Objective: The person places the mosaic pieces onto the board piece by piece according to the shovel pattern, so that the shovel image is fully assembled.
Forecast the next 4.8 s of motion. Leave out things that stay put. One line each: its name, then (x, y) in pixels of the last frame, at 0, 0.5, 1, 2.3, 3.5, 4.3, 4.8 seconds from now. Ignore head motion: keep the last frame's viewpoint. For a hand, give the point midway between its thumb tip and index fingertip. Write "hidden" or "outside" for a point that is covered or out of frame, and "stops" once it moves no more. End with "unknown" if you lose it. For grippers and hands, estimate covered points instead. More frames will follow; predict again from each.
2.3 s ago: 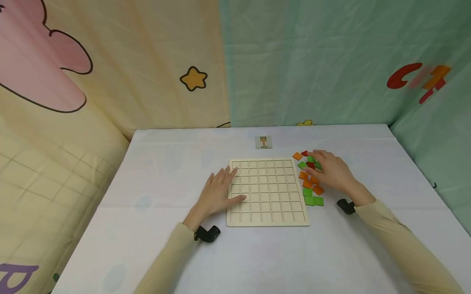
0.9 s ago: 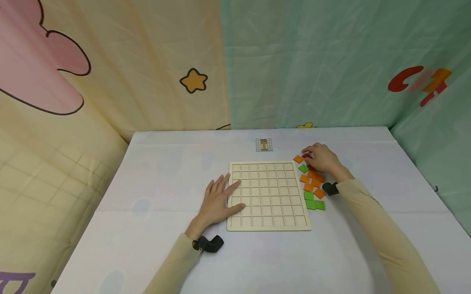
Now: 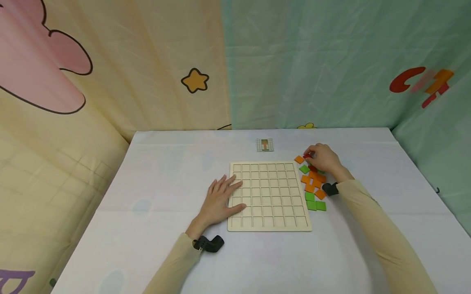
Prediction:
red quarter-circle tile: (308, 156) (308, 155) (310, 155) (305, 152) (264, 164) (255, 166) (254, 167)
right hand: (305, 158) (306, 158) (307, 157) (300, 154) (264, 161) (255, 164) (254, 164)

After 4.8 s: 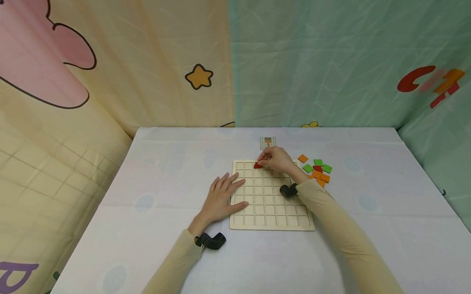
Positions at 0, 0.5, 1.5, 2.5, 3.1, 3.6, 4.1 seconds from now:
right hand: (257, 163) (257, 164) (256, 164) (265, 158) (290, 158) (304, 166) (308, 169)

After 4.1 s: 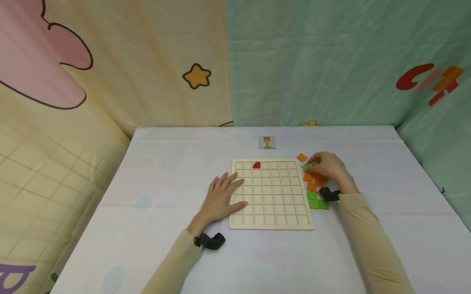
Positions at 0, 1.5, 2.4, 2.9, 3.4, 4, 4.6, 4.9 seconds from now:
green square tile: (307, 167) (305, 166) (301, 163) (291, 162) (277, 164) (269, 165) (266, 165) (266, 166)
right hand: (307, 168) (307, 166) (302, 162) (293, 161) (279, 163) (270, 163) (266, 164) (266, 164)

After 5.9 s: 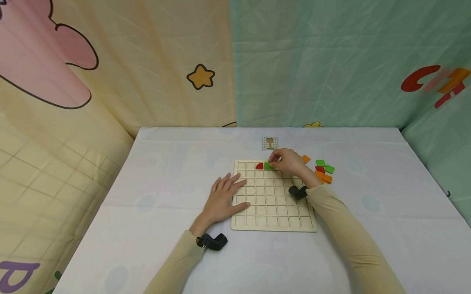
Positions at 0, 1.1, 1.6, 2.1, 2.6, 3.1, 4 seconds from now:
right hand: (269, 165) (267, 165) (267, 165) (267, 164) (283, 160) (306, 161) (322, 170)

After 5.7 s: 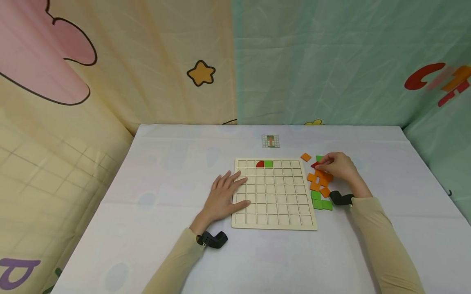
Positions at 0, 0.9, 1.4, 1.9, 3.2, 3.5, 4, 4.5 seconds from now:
red quarter-circle tile: (316, 165) (305, 160) (294, 157) (284, 159) (277, 163) stops
right hand: (319, 166) (304, 160) (294, 155) (283, 157) (275, 161) stops

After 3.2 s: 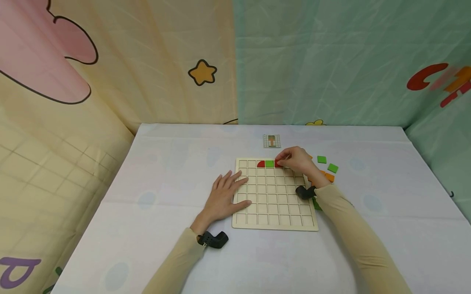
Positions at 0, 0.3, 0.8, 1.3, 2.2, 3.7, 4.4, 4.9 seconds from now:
right hand: (276, 162) (276, 162) (276, 162) (276, 163) (287, 156) (324, 161) (325, 160) (318, 159)

